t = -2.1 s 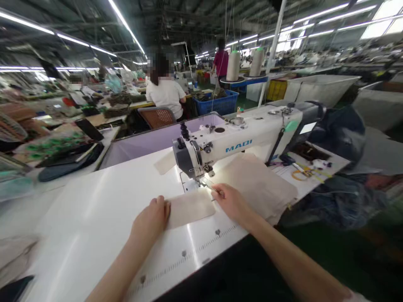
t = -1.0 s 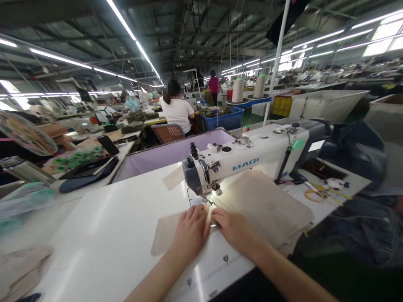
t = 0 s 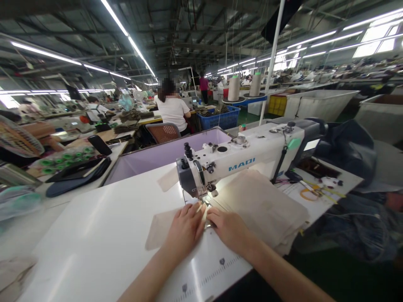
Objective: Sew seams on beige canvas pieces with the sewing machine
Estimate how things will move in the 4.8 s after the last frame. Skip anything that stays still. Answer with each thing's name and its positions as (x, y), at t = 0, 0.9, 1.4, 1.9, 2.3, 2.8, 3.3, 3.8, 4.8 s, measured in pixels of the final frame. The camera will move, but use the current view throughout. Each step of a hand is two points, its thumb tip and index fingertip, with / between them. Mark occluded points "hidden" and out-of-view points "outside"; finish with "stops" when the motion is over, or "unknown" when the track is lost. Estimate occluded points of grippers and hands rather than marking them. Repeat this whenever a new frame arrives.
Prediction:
beige canvas piece: (171, 226) (171, 207) (172, 203) (208, 257) (209, 255) (203, 236) (196, 220) (158, 189) (158, 189)
small metal thread snips: (210, 223) (208, 217) (209, 222) (212, 227) (212, 227) (207, 217) (222, 215) (247, 220) (264, 222)
left hand: (203, 220)/(206, 209) (198, 214)/(205, 212) (197, 212)/(202, 205) (203, 227)/(209, 225) (204, 230)/(211, 222) (201, 216)/(203, 216) (214, 250)/(208, 221) (185, 208)/(187, 208) (231, 235)/(240, 220)
right hand: (213, 224)/(208, 225) (212, 217)/(206, 220) (214, 222)/(207, 223) (216, 229)/(208, 226) (216, 227)/(209, 226) (210, 215)/(206, 218) (227, 217)/(221, 218) (247, 221)/(246, 221) (260, 223)/(267, 230)

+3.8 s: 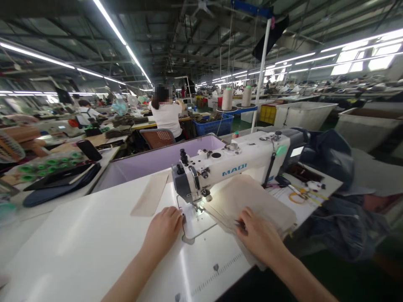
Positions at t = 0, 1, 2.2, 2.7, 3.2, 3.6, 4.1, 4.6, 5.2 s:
beige canvas piece: hidden (250, 203) (203, 263) (191, 248) (186, 242) (183, 247) (183, 249) stops
small metal thread snips: (240, 225) (256, 226) (221, 263) (232, 275) (223, 240) (217, 237) stops
left hand: (179, 214)/(181, 215) (225, 240)/(233, 225) (175, 286)/(195, 264) (162, 273)/(173, 274) (158, 249)/(159, 261) (159, 253)/(157, 264) (158, 255)/(154, 269) (160, 251)/(157, 264) (155, 251)/(151, 267)
right hand: (240, 226)/(239, 225) (253, 227)/(259, 234) (204, 282)/(212, 271) (228, 284)/(214, 281) (213, 239)/(214, 237) (210, 237)/(207, 239) (213, 235)/(215, 245) stops

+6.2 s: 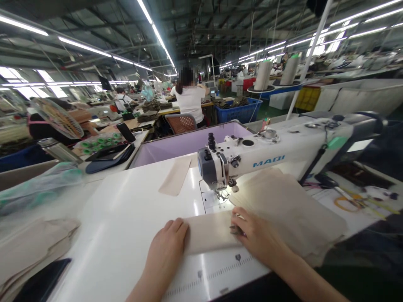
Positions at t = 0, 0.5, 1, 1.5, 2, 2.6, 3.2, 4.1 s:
beige canvas piece: (210, 232) (210, 212) (210, 204) (210, 201) (211, 201) (205, 193) (203, 186) (202, 183)
small metal thread snips: (236, 229) (231, 236) (226, 228) (225, 226) (226, 226) (227, 220) stops
left hand: (176, 236)/(188, 233) (196, 198)/(197, 206) (211, 193)/(211, 190) (211, 192)/(212, 188) (212, 195)/(213, 197) (217, 214)/(225, 210) (213, 204)/(220, 200) (213, 203)/(218, 196)
right hand: (238, 230)/(233, 230) (233, 236)/(228, 233) (228, 228)/(222, 223) (227, 226)/(224, 224) (227, 225)/(225, 222) (228, 221)/(221, 214) stops

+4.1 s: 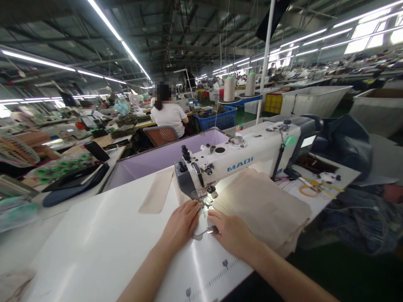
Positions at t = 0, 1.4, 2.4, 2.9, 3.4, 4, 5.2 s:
beige canvas piece: (184, 195) (181, 189) (176, 191) (174, 246) (173, 247) (175, 240) (173, 226)
small metal thread snips: (213, 230) (217, 233) (216, 232) (214, 237) (216, 241) (215, 239) (211, 227)
left hand: (198, 214)/(202, 206) (197, 206)/(199, 205) (191, 208)/(197, 202) (204, 229)/(206, 221) (203, 234)/(207, 224) (201, 232)/(206, 217) (203, 227)/(208, 219)
right hand: (216, 230)/(207, 224) (222, 235)/(213, 232) (220, 234)/(212, 231) (212, 238)/(208, 232) (215, 241)/(213, 239) (217, 240)/(210, 234) (214, 229)/(207, 224)

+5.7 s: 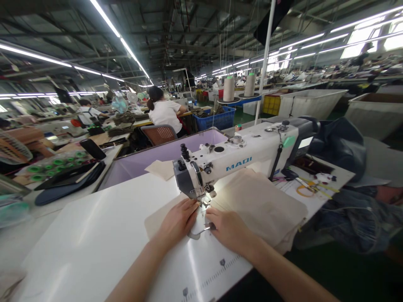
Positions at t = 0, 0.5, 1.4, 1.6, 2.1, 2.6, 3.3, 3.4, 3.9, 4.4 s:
beige canvas piece: (169, 216) (168, 214) (197, 228) (194, 231) (171, 242) (170, 231) (172, 232) (171, 230) (174, 229) (169, 214)
small metal thread snips: (210, 226) (211, 231) (222, 217) (220, 224) (215, 231) (211, 226) (211, 227) (211, 227) (214, 234) (209, 222)
left hand: (197, 212)/(202, 206) (197, 214)/(201, 205) (174, 226)/(171, 233) (171, 231)/(167, 239) (206, 225)/(208, 214) (202, 220)/(205, 209) (203, 219)/(206, 209) (203, 219)/(206, 208) (205, 238)/(212, 226) (200, 218)/(204, 213)
right hand: (212, 226)/(207, 224) (213, 231)/(206, 228) (224, 218)/(215, 214) (222, 227)/(212, 225) (221, 233)/(211, 231) (215, 227)/(205, 224) (214, 224)/(207, 224) (213, 224)/(208, 224) (217, 232)/(209, 231) (212, 220)/(206, 222)

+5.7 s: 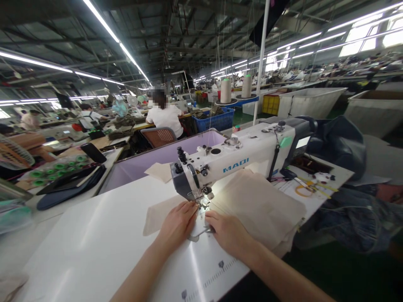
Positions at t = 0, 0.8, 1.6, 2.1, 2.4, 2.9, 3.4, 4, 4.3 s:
beige canvas piece: (167, 212) (208, 258) (201, 234) (173, 193) (166, 199) stops
small metal thread snips: (210, 229) (212, 234) (208, 223) (245, 225) (251, 228) (255, 231) (263, 232) (256, 225) (260, 224)
left hand: (196, 215)/(200, 209) (201, 233)/(206, 223) (199, 224)/(199, 212) (181, 215)/(181, 203) (195, 217)/(192, 225) (225, 238)/(224, 245) (232, 238)/(235, 233) (230, 225)/(239, 221) (232, 224)/(237, 225)
right hand: (214, 228)/(205, 226) (216, 233)/(210, 232) (210, 225)/(205, 226) (245, 231)/(245, 224) (251, 229)/(251, 229) (251, 230)/(256, 234) (249, 227)/(260, 235) (254, 225)/(256, 229) (255, 221)/(260, 230)

